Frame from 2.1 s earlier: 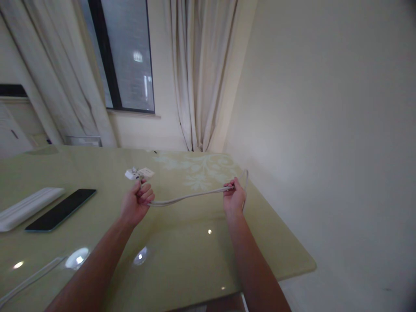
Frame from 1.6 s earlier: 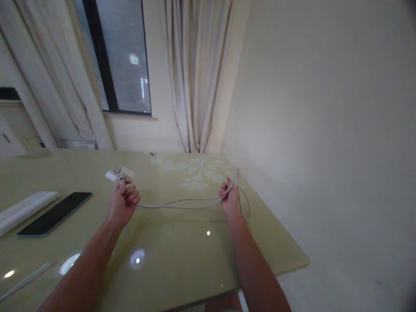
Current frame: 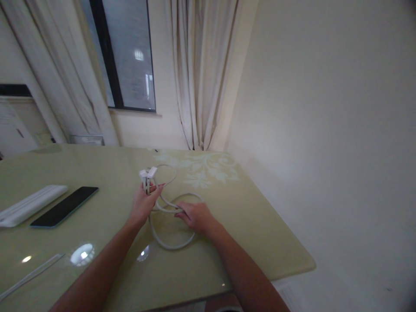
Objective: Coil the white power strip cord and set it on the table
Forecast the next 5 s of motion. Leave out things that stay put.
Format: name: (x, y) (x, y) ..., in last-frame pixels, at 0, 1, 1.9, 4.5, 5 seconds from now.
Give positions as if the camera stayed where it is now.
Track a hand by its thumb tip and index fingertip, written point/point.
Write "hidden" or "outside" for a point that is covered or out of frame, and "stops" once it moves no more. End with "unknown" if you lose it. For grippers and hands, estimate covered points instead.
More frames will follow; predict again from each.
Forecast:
white power strip with cord: (169, 208) (171, 202) (176, 201) (164, 196) (182, 197)
right hand: (174, 217)/(175, 209) (185, 208)/(186, 209) (185, 206)/(179, 200) (270, 186)/(260, 183) (262, 180)/(251, 178)

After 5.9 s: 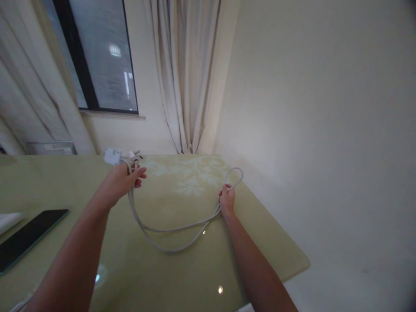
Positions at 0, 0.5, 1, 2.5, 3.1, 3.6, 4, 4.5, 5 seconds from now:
white power strip with cord: (172, 227) (161, 223) (145, 195) (184, 209) (186, 199) (181, 194) (177, 196) stops
left hand: (149, 169)/(143, 175) (137, 158)/(133, 156) (141, 153)/(136, 152) (162, 160)/(165, 161) (181, 174)/(185, 171) (175, 166)/(170, 156) (154, 153)/(157, 152) (140, 147)/(158, 152) (179, 167)/(178, 158)
right hand: (225, 185)/(224, 185) (218, 184)/(215, 189) (206, 182)/(199, 195) (206, 148)/(202, 150) (184, 154)/(184, 158) (170, 161)/(175, 155) (174, 158)/(169, 158) (179, 157)/(173, 156) (177, 163)/(176, 146)

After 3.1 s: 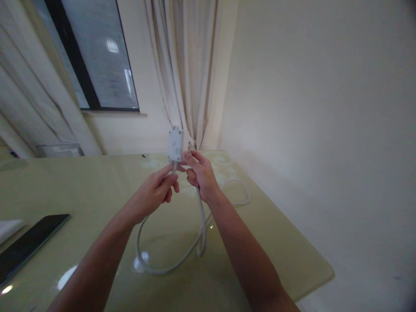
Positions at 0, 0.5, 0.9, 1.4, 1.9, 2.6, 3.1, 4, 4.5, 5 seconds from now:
white power strip with cord: (188, 204) (182, 199) (177, 201) (172, 203) (173, 203) (165, 203) (170, 203) (159, 194) (135, 197) (132, 193)
left hand: (181, 175)/(187, 171) (174, 167)/(169, 155) (149, 153)/(153, 152) (132, 147)/(153, 152) (176, 170)/(176, 158) (151, 155)/(150, 156) (168, 157)/(178, 163) (138, 148)/(141, 160) (82, 150)/(83, 158) unknown
right hand: (183, 153)/(184, 157) (167, 162)/(174, 154) (172, 158)/(167, 158) (177, 157)/(171, 155) (175, 164)/(174, 145) (148, 190)/(145, 168) (158, 179)/(152, 171) (153, 200)/(147, 182) (141, 218)/(138, 196) (154, 245)/(149, 193)

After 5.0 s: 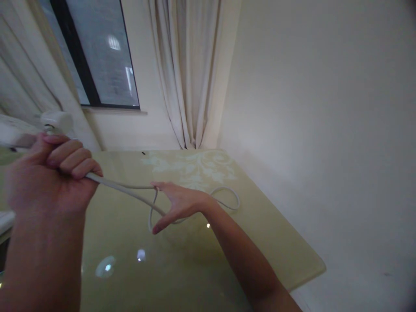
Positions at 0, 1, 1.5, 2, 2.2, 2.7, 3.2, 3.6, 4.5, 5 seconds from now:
white power strip with cord: (133, 187) (127, 181) (168, 185) (156, 188) (153, 177) (179, 189) (179, 192) (175, 190) (154, 186) (156, 187)
right hand: (155, 236)/(150, 187) (221, 184)/(222, 181) (239, 190)/(241, 179) (159, 196)/(159, 175) (143, 183)/(143, 182) (183, 146)/(177, 150) (177, 149)/(170, 155) (163, 160)/(166, 170) (162, 175)/(165, 177) (175, 176)/(174, 166)

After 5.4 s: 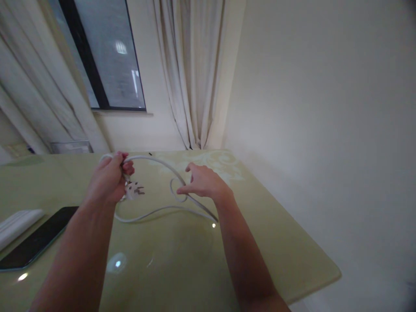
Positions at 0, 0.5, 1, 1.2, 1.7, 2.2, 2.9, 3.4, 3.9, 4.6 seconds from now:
white power strip with cord: (156, 184) (152, 179) (151, 172) (152, 168) (158, 168) (190, 181) (147, 169) (155, 182) (173, 184) (147, 171)
left hand: (124, 156)/(127, 156) (110, 158)/(108, 161) (122, 149)/(117, 157) (142, 148)/(128, 156) (142, 152)/(139, 160) (170, 182)/(162, 202) (97, 146)/(105, 150) (133, 148)/(139, 154) (162, 170)/(167, 180) (93, 141)/(104, 146)
right hand: (176, 193)/(185, 173) (178, 189)/(183, 194) (177, 174)/(182, 182) (179, 162)/(179, 171) (192, 144)/(186, 151) (214, 142)/(211, 144) (205, 151)/(205, 163) (171, 181)/(191, 189) (203, 137)/(200, 156) (172, 169)/(174, 174)

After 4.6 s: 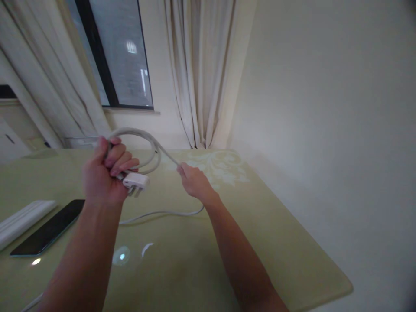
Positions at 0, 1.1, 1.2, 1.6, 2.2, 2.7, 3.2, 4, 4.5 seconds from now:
white power strip with cord: (153, 169) (146, 165) (127, 160) (136, 161) (159, 176) (145, 161) (154, 153) (180, 182) (174, 175)
left hand: (103, 137)/(113, 143) (86, 138)/(96, 149) (49, 140)/(65, 149) (82, 137)/(91, 148) (178, 159)/(169, 173) (99, 136)/(99, 140) (138, 144)/(144, 151) (187, 167)/(185, 173) (168, 153)/(171, 163)
right hand: (178, 168)/(179, 173) (192, 161)/(189, 164) (195, 162)/(193, 163) (194, 151)/(199, 154) (169, 178)/(172, 182) (197, 154)/(198, 153) (200, 148)/(203, 151) (186, 153)/(189, 159) (183, 157)/(183, 154)

